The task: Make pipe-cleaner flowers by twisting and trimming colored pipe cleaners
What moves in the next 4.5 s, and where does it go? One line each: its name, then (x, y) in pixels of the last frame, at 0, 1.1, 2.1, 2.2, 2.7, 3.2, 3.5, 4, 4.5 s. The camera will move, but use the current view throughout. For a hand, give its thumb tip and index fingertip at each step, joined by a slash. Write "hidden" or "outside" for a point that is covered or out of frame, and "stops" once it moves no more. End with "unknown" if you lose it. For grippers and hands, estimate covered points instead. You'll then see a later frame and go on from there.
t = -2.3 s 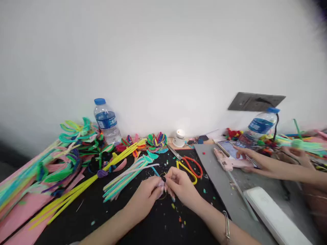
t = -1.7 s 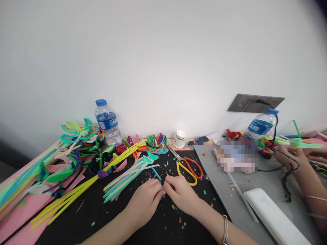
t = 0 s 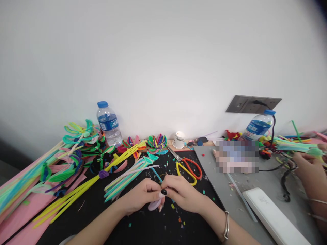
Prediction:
lilac pipe-cleaner petal: (156, 202) (152, 208) (160, 179) (159, 178) (150, 172) (151, 172) (148, 173) stops
red and yellow handled scissors: (184, 166) (184, 166) (182, 164) (182, 164) (189, 160) (179, 169) (177, 176) (176, 179) (176, 179)
left hand: (166, 192)/(161, 209) (164, 199)/(158, 213) (158, 178)/(160, 187) (158, 177)/(160, 185) (153, 168)/(156, 171) (154, 167)/(154, 174) (152, 170)/(148, 175) (154, 173)/(151, 174) (151, 167)/(150, 175)
right hand: (164, 190)/(165, 197) (165, 193)/(167, 202) (184, 168)/(183, 161) (186, 171)/(185, 162) (191, 163)/(193, 163) (176, 176)/(178, 168) (175, 183)/(178, 175) (171, 188)/(179, 178) (169, 187)/(179, 180)

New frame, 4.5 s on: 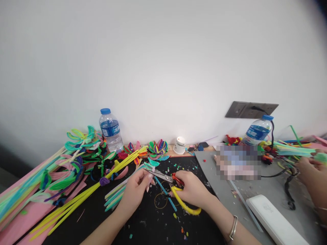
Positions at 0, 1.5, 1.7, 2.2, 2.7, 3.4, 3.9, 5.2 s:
lilac pipe-cleaner petal: (150, 180) (141, 205) (145, 201) (151, 188) (150, 182) (150, 183) (151, 185) (165, 186)
red and yellow handled scissors: (177, 186) (173, 197) (174, 195) (180, 188) (175, 184) (174, 185) (176, 185) (187, 170)
left hand: (153, 173)/(152, 182) (147, 195)/(149, 196) (149, 194)/(150, 193) (156, 180)/(155, 180) (153, 177)/(154, 180) (153, 177)/(153, 182) (156, 176)/(152, 185) (165, 190)/(166, 184)
right hand: (170, 194)/(181, 187) (165, 215)/(175, 195) (167, 213)/(179, 194) (175, 200)/(186, 188) (171, 197)/(178, 185) (168, 198)/(177, 185) (177, 188)/(180, 189) (171, 181)/(172, 187)

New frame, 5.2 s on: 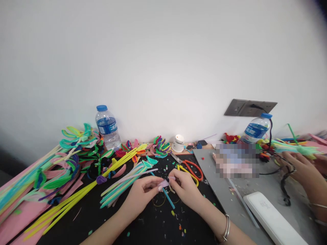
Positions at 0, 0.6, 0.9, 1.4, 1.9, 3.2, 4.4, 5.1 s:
lilac pipe-cleaner petal: (163, 184) (164, 190) (166, 194) (166, 190) (169, 189) (166, 184) (167, 169) (162, 165)
left hand: (163, 188)/(164, 183) (167, 193)/(162, 194) (169, 197)/(163, 196) (168, 195)/(163, 204) (169, 196)/(164, 204) (164, 185)/(160, 197) (161, 185)/(154, 201) (153, 176)/(149, 191)
right hand: (169, 179)/(171, 185) (165, 183)/(173, 191) (166, 184)/(175, 192) (167, 180)/(174, 191) (163, 187)/(172, 198) (170, 177)/(177, 187) (171, 167)/(176, 177) (166, 174)/(173, 181)

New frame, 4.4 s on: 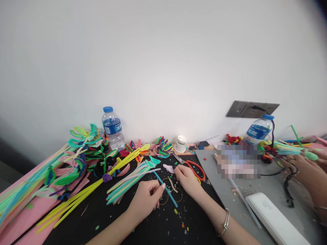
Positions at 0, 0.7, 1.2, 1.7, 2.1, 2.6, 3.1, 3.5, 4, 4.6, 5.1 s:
short blue pipe cleaner: hidden hidden hidden hidden hidden hidden hidden hidden hidden (137, 160) (152, 175)
short pale yellow-green pipe cleaner: hidden hidden hidden hidden hidden hidden hidden hidden hidden (139, 164) (156, 174)
left hand: (165, 184)/(158, 199) (157, 175)/(153, 189) unknown
right hand: (174, 167)/(179, 176) (169, 173)/(175, 181) (170, 172)/(176, 180) (170, 174)/(176, 182) (170, 174)/(176, 181) (170, 174)/(175, 182) (170, 175)/(175, 182) (170, 175)/(175, 181) (170, 175)/(175, 181) (171, 175)/(175, 182) (170, 179)/(167, 179)

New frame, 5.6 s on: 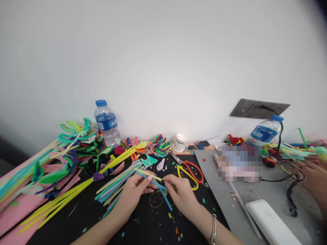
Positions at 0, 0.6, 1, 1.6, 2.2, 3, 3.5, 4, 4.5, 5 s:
short blue pipe cleaner: (152, 181) (153, 181) (159, 196) (160, 200) (161, 182) (146, 175) (137, 171) (134, 171) (117, 195) (117, 195)
short pale yellow-green pipe cleaner: (152, 176) (158, 182) (161, 184) (152, 179) (162, 181) (159, 184) (154, 169) (151, 174) (151, 178) (155, 186)
left hand: (153, 174)/(153, 174) (151, 174)/(154, 168) (159, 186)/(159, 198) (159, 191)/(156, 209) (155, 187)/(161, 178) unknown
right hand: (167, 181)/(162, 184) (166, 182)/(166, 181) (162, 185)/(164, 183) (163, 180)/(164, 181) (168, 173)/(172, 179) (167, 184)/(166, 181) (172, 178)/(167, 178) (168, 180)/(163, 182) (165, 184)/(160, 186) (163, 188)/(163, 187)

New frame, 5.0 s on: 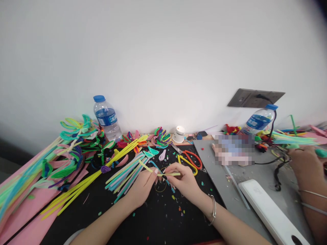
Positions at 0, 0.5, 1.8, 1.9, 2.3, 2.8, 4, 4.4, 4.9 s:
short pale yellow-green pipe cleaner: (159, 174) (163, 183) (168, 170) (168, 169) (167, 168) (165, 168) (172, 184) (172, 180) (171, 191)
left hand: (158, 169)/(160, 183) (164, 190)/(160, 204) (159, 172)/(156, 182) (159, 172)/(155, 182) (159, 172)/(157, 183) (158, 170)/(160, 181) (165, 179)/(159, 194) (164, 177)/(160, 187) (167, 188)/(162, 198)
right hand: (166, 175)/(166, 175) (164, 180)/(167, 176) (178, 161)/(177, 165) (178, 160)/(178, 166) (179, 157)/(175, 162) (174, 163)/(175, 166) (165, 182)/(165, 182) (166, 181)/(169, 182) (166, 191)/(170, 191)

